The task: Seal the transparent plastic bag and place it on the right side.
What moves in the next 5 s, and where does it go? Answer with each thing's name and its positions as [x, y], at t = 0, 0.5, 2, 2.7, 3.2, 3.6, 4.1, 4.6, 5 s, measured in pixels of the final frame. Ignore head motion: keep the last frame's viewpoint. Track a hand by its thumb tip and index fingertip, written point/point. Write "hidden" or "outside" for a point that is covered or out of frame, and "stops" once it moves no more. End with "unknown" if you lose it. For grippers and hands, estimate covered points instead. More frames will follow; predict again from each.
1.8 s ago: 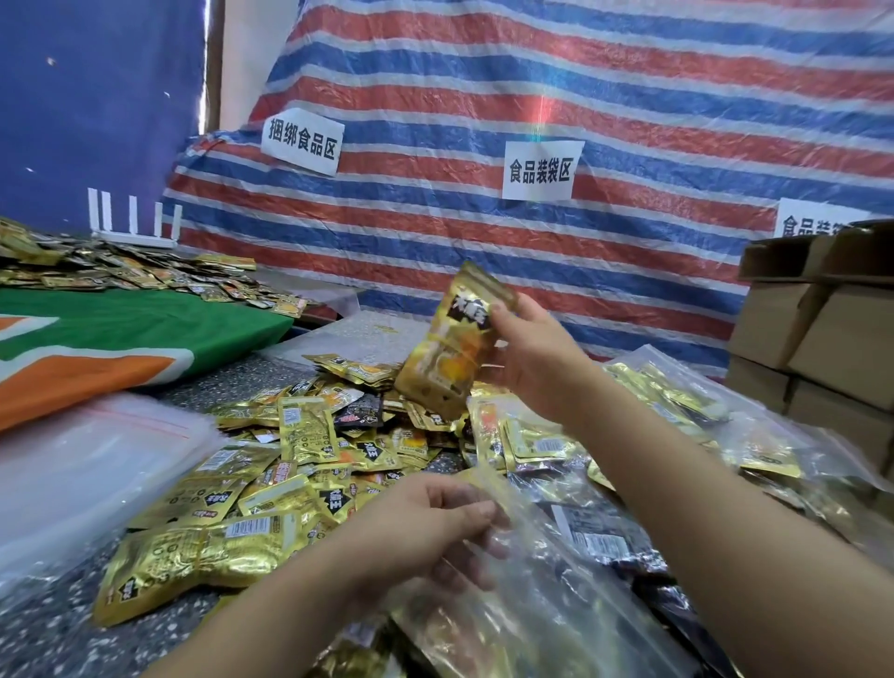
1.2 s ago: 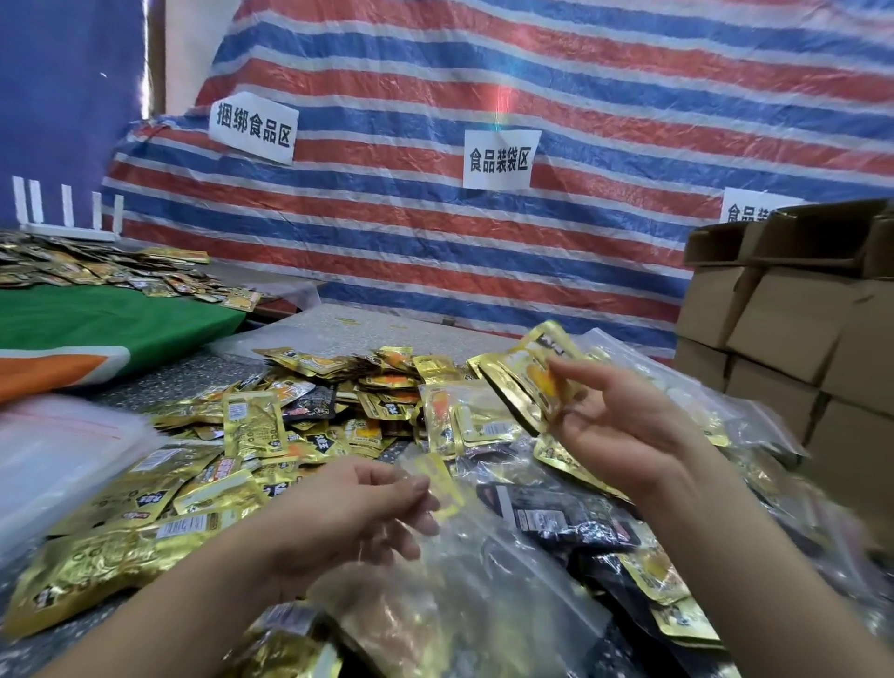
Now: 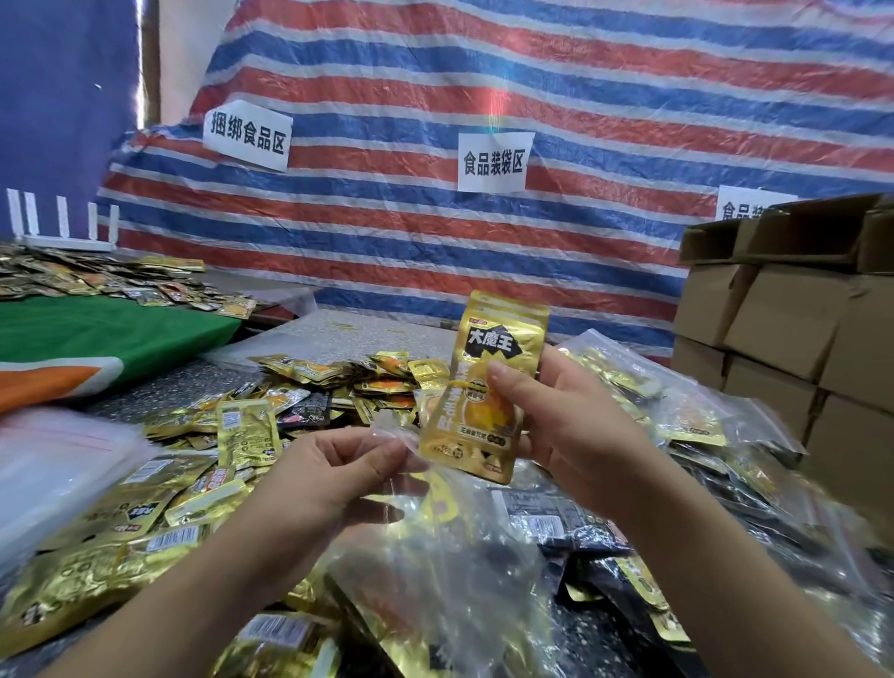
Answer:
golden snack packet: [485, 387] [467, 413] [505, 524] [504, 471] [501, 569] [494, 570] [493, 563] [480, 571] [480, 573]
transparent zip bag with snack packets: [440, 566] [442, 569] [475, 581] [484, 524] [503, 509] [500, 506] [494, 507] [483, 516] [482, 517]
left hand: [414, 449]/[420, 464] [400, 444]/[421, 462] [436, 483]/[468, 510] [442, 369]/[477, 392] [472, 347]/[500, 363] [465, 318]/[493, 357] [496, 346]/[499, 375] [481, 367]/[489, 397] [472, 360]/[478, 396]
right hand: [486, 368]/[473, 362] [474, 396]/[446, 385] [498, 505]/[512, 520] [513, 406]/[516, 435] [530, 374]/[545, 380] [524, 336]/[525, 348] [492, 356]/[496, 377] [481, 377]/[494, 397] [475, 375]/[489, 399]

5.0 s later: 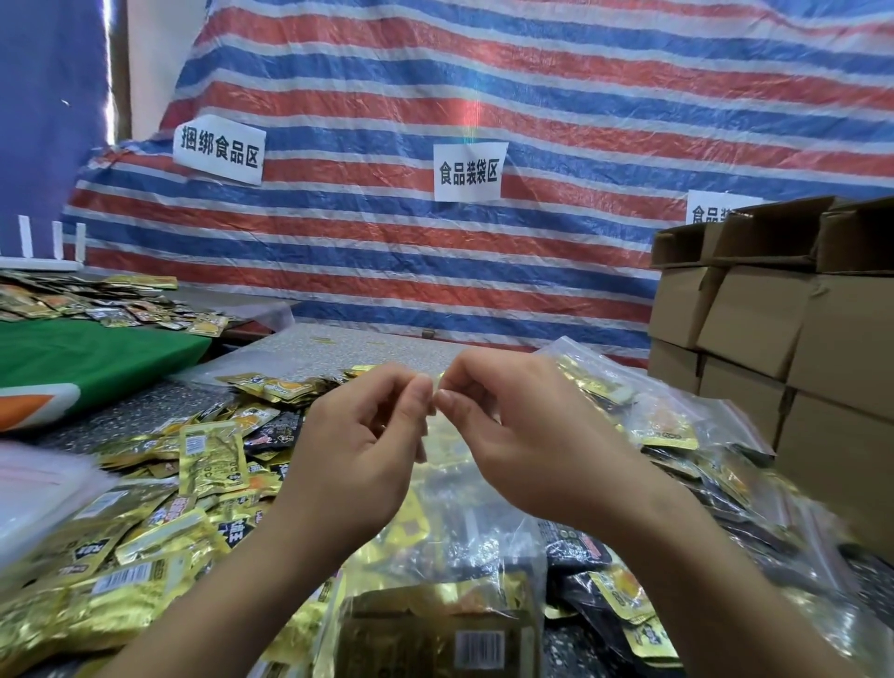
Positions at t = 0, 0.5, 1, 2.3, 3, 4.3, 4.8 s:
golden snack packet: [437, 603] [439, 602] [440, 604] [426, 606] [417, 601] stops
transparent zip bag with snack packets: [440, 542] [442, 540] [443, 542] [440, 524] [429, 523] [423, 526] [428, 547]
left hand: [426, 378]/[434, 415] [430, 383]/[445, 410] [429, 382]/[443, 412] [380, 353]/[397, 398] [357, 345]/[380, 387] [359, 356]/[391, 389] [423, 378]/[448, 404]
right hand: [432, 393]/[447, 417] [441, 388]/[446, 413] [435, 399]/[446, 419] [504, 401]/[526, 428] [515, 401]/[537, 422] [522, 409]/[531, 430] [438, 406]/[452, 425]

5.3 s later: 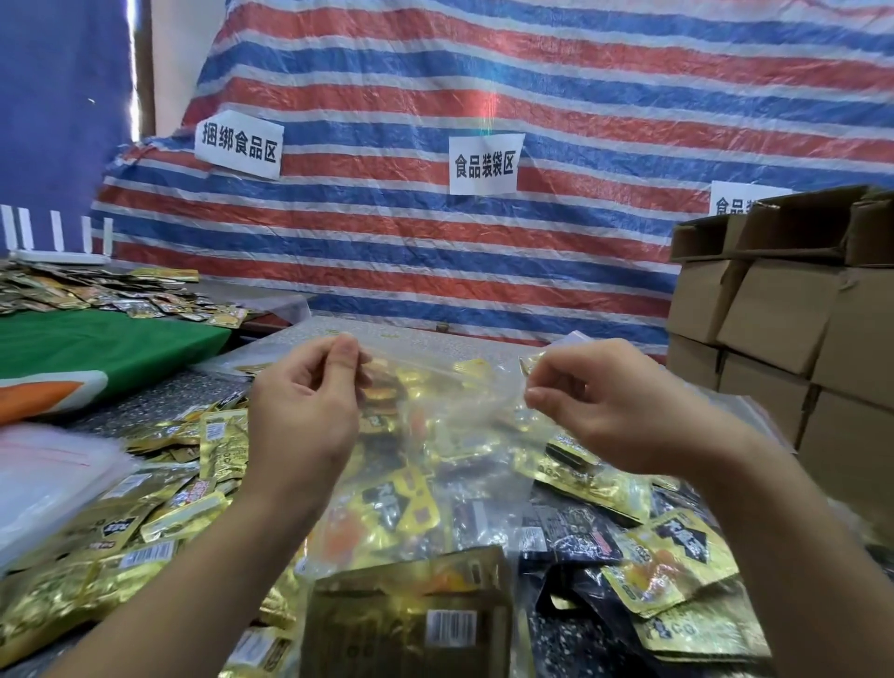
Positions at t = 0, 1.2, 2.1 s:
transparent zip bag with snack packets: [422, 514] [524, 407] [646, 384]
left hand: [352, 337]/[382, 362] [393, 251]/[439, 283] [391, 435]/[412, 462]
right hand: [519, 393]/[535, 413] [551, 431]/[536, 441] [703, 384]/[697, 422]

